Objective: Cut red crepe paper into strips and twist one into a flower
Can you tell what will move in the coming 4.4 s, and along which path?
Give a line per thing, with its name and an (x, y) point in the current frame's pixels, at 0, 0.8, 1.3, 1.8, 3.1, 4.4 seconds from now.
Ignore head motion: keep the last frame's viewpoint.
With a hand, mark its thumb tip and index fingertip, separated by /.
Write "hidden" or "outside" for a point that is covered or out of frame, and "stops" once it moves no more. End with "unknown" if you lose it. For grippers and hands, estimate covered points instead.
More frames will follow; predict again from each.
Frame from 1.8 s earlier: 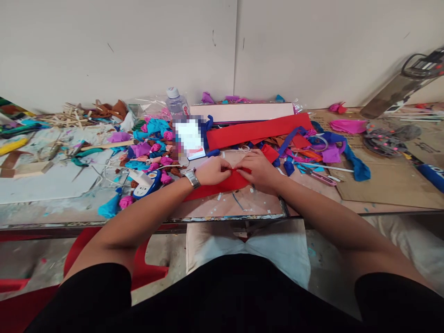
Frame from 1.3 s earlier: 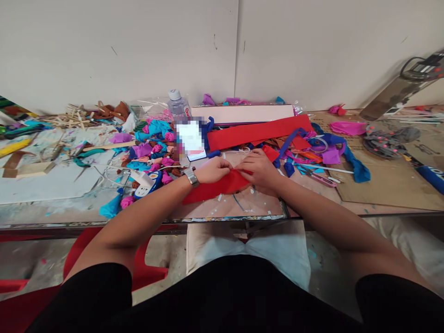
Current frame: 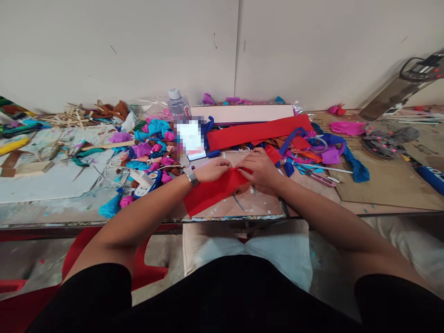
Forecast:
left hand: (227, 170)/(227, 175) (235, 170)/(231, 175) (233, 170)/(231, 175) (234, 170)/(233, 175) (234, 168)/(233, 172) (237, 172)/(235, 175)

